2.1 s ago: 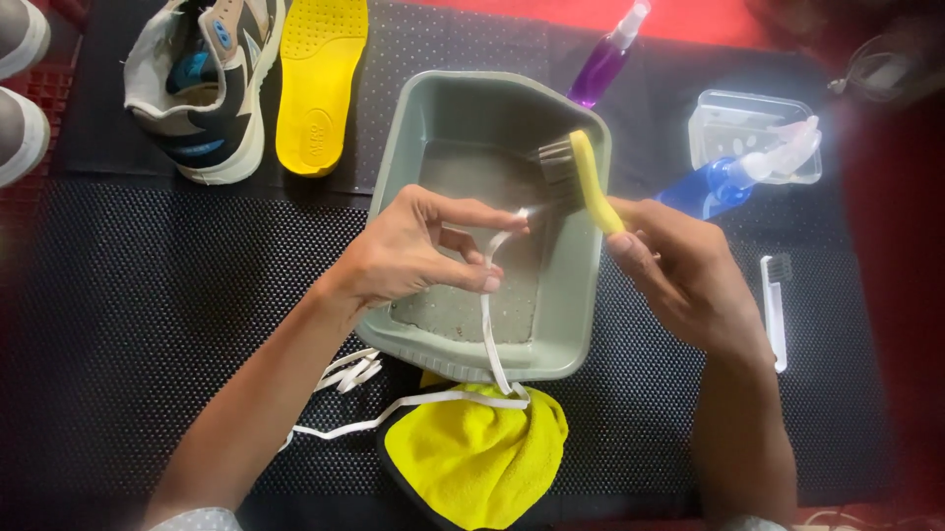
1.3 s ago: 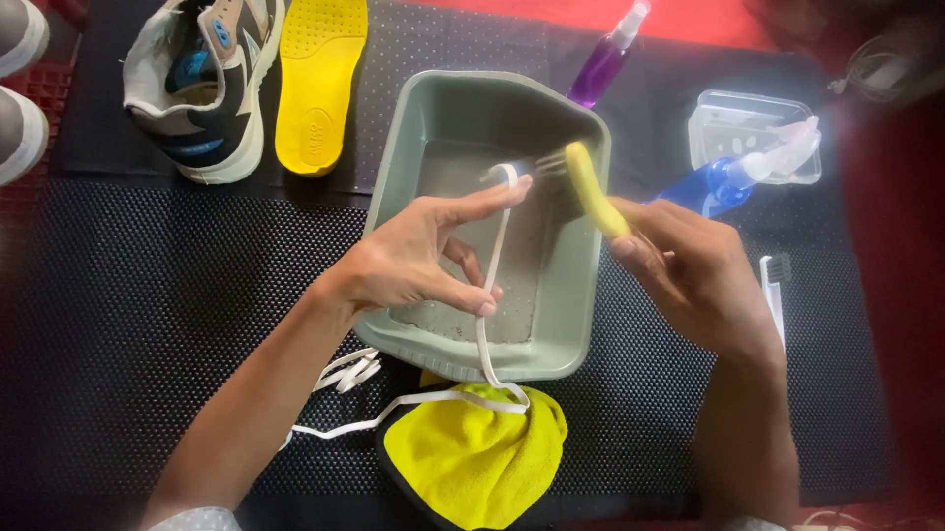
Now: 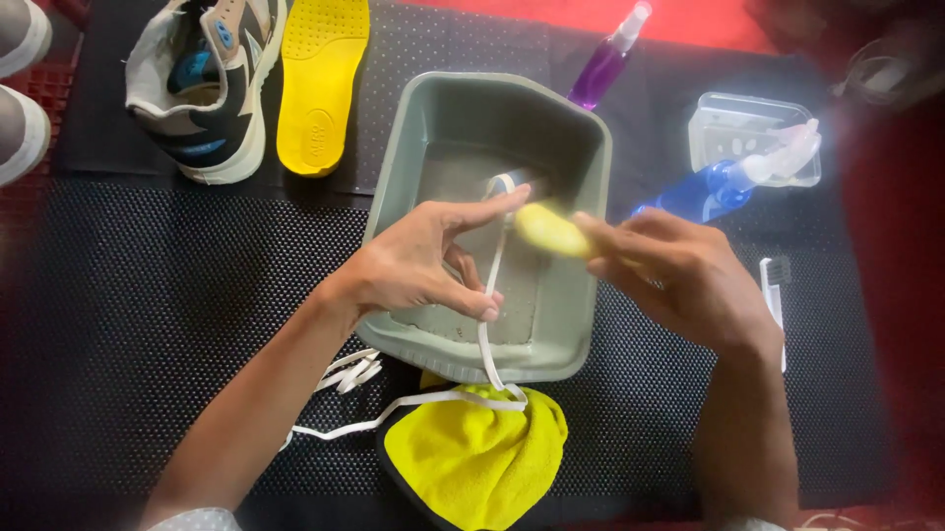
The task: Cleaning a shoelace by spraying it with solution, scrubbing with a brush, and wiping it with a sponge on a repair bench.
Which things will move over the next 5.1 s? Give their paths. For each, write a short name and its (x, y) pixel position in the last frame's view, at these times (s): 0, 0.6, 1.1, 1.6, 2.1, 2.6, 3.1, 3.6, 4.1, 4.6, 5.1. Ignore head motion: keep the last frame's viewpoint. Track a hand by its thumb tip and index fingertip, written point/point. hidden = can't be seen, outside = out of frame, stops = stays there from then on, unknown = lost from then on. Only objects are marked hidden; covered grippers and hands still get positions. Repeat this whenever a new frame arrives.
yellow scrub brush: (576, 243) (555, 275) (569, 239) (573, 248) (557, 280) (554, 277) (563, 253) (568, 237) (574, 241) (579, 261) (560, 292)
right hand: (599, 270)/(579, 224) (579, 300)/(550, 257) (589, 262)/(569, 223) (595, 273)/(575, 230) (582, 303)/(555, 259) (578, 305)/(548, 261) (584, 277)/(558, 239) (590, 261)/(572, 221) (596, 268)/(576, 224) (602, 289)/(581, 237) (584, 317)/(553, 271)

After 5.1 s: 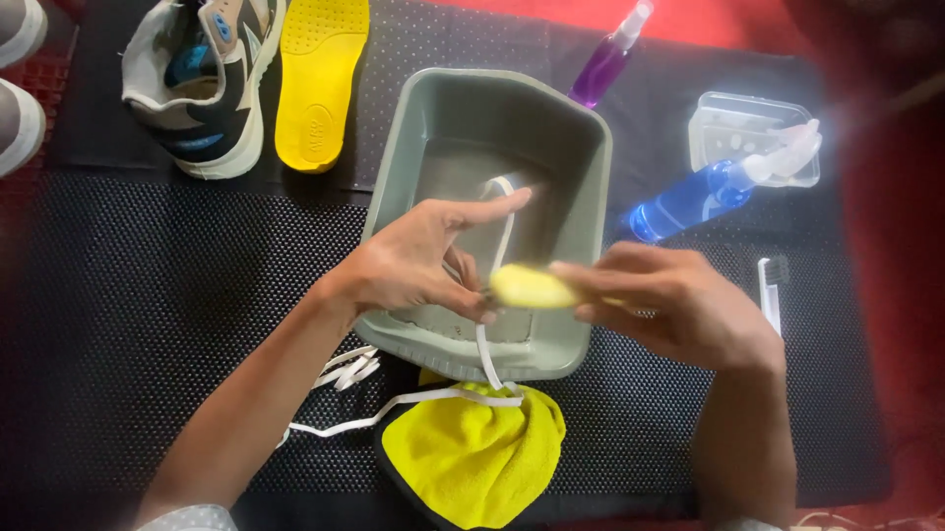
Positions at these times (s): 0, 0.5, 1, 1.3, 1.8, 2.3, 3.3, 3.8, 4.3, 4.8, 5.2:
yellow scrub brush: (561, 292) (557, 278) (567, 249) (558, 292) (558, 281) (570, 246) (610, 203) (660, 186) (668, 177) (579, 270) (573, 258)
white flat shoelace: (484, 354) (484, 354) (484, 355) (484, 355) (485, 357) (487, 356) (500, 369) (512, 365) (515, 372) (497, 352) (498, 351)
left hand: (494, 326)/(531, 203) (496, 328)/(531, 202) (499, 325)/(529, 208) (495, 325)/(526, 201) (495, 323)/(525, 196) (500, 318)/(528, 203) (524, 358)/(554, 190) (530, 346)/(563, 235) (534, 364)/(580, 291) (495, 303)/(530, 194) (492, 305)/(525, 192)
right hand: (585, 318)/(554, 271) (582, 306)/(551, 262) (591, 274)/(566, 233) (582, 315)/(551, 271) (581, 307)/(549, 265) (593, 275)/(570, 229) (547, 261)/(558, 236) (575, 230)/(590, 226) (587, 217)/(600, 213) (601, 297)/(582, 255) (594, 284)/(575, 248)

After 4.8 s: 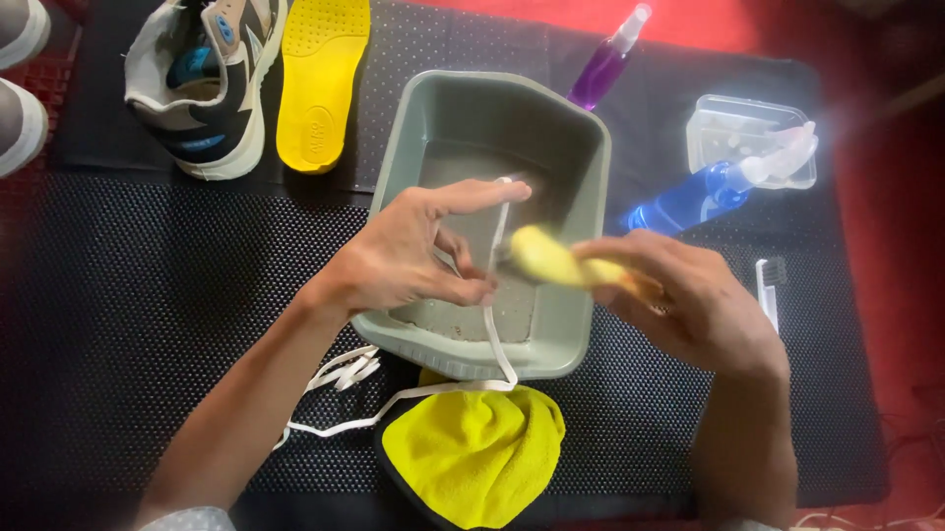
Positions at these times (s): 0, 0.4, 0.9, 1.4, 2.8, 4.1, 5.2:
yellow scrub brush: (579, 270) (572, 258) (557, 266) (555, 258) (584, 236) (586, 235) (565, 268)
left hand: (496, 303)/(530, 194) (493, 304)/(525, 192) (483, 309)/(524, 171) (486, 307)/(525, 176) (488, 312)/(531, 176) (497, 318)/(536, 182) (487, 304)/(524, 167)
right hand: (600, 297)/(582, 255) (593, 283)/(574, 247) (577, 295)/(561, 256) (578, 283)/(557, 248) (609, 263)/(596, 230) (607, 260)/(599, 227) (587, 297)/(566, 255)

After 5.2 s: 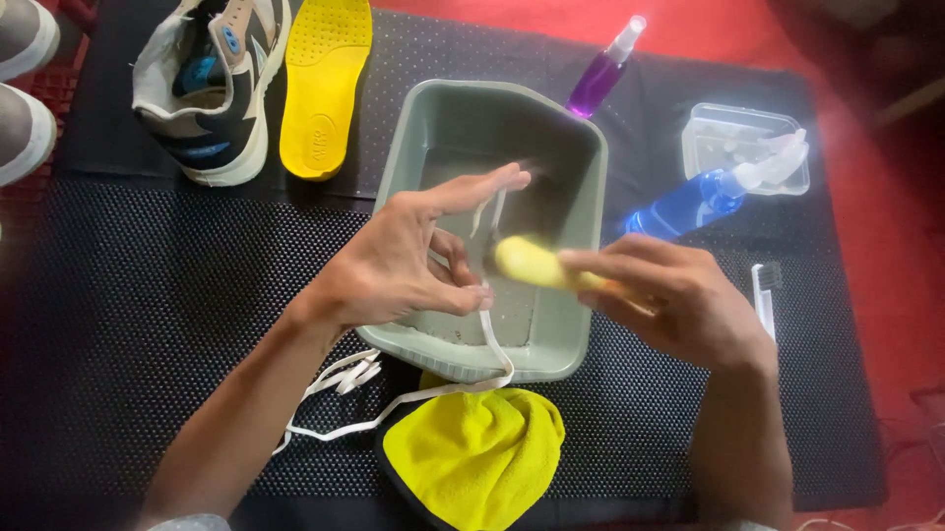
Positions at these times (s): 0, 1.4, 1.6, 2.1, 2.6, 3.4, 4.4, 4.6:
yellow scrub brush: (564, 271) (860, 209) (781, 177) (770, 181) (891, 226) (576, 231) (576, 230) (556, 283)
right hand: (586, 300)/(565, 259) (852, 227)/(873, 196) (789, 198)/(802, 181) (779, 197)/(787, 187) (838, 252)/(816, 277) (603, 268)/(594, 228) (606, 266)/(595, 227) (596, 302)/(576, 261)

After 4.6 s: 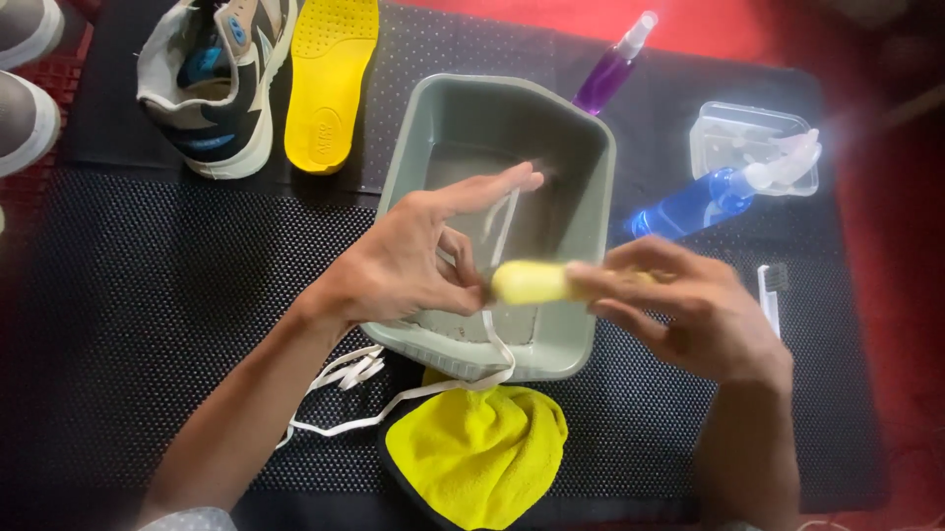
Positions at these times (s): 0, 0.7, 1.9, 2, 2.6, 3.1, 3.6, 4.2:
yellow scrub brush: (561, 282) (602, 231) (590, 226) (592, 245) (565, 267) (580, 239) (591, 227) (575, 278)
right hand: (601, 301)/(582, 260) (619, 268)/(613, 229) (609, 263)/(603, 223) (610, 276)/(601, 238) (597, 297)/(577, 258) (609, 272)/(593, 233) (613, 265)/(604, 226) (607, 299)/(589, 262)

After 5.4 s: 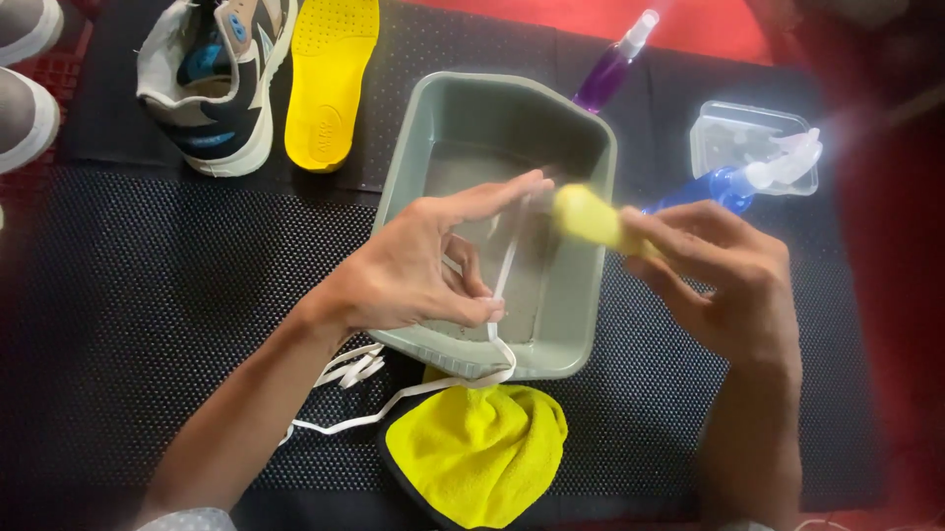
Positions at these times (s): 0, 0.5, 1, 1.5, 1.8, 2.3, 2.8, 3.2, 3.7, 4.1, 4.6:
yellow scrub brush: (614, 230) (598, 238) (602, 232) (579, 246) (595, 253) (669, 201) (659, 202) (720, 187) (722, 184) (660, 224) (542, 301)
white flat shoelace: (506, 353) (507, 351) (508, 353) (507, 351) (504, 351) (502, 352) (499, 374) (512, 380) (528, 364) (491, 394) (475, 386)
left hand: (499, 322)/(540, 180) (498, 315)/(543, 179) (497, 314)/(542, 179) (493, 311)/(540, 176) (492, 311)/(542, 176) (495, 322)/(540, 178) (512, 375)/(579, 237) (509, 398)/(592, 275) (522, 405)/(591, 277) (506, 384)/(568, 232) (492, 355)/(560, 246)
right hand: (625, 265)/(622, 225) (615, 273)/(608, 233) (614, 275)/(612, 226) (606, 285)/(592, 241) (618, 288)/(605, 246) (644, 257)/(645, 201) (564, 269)/(587, 243) (597, 237)/(619, 238) (608, 234)/(630, 229) (570, 312)/(587, 300) (500, 414)/(500, 400)

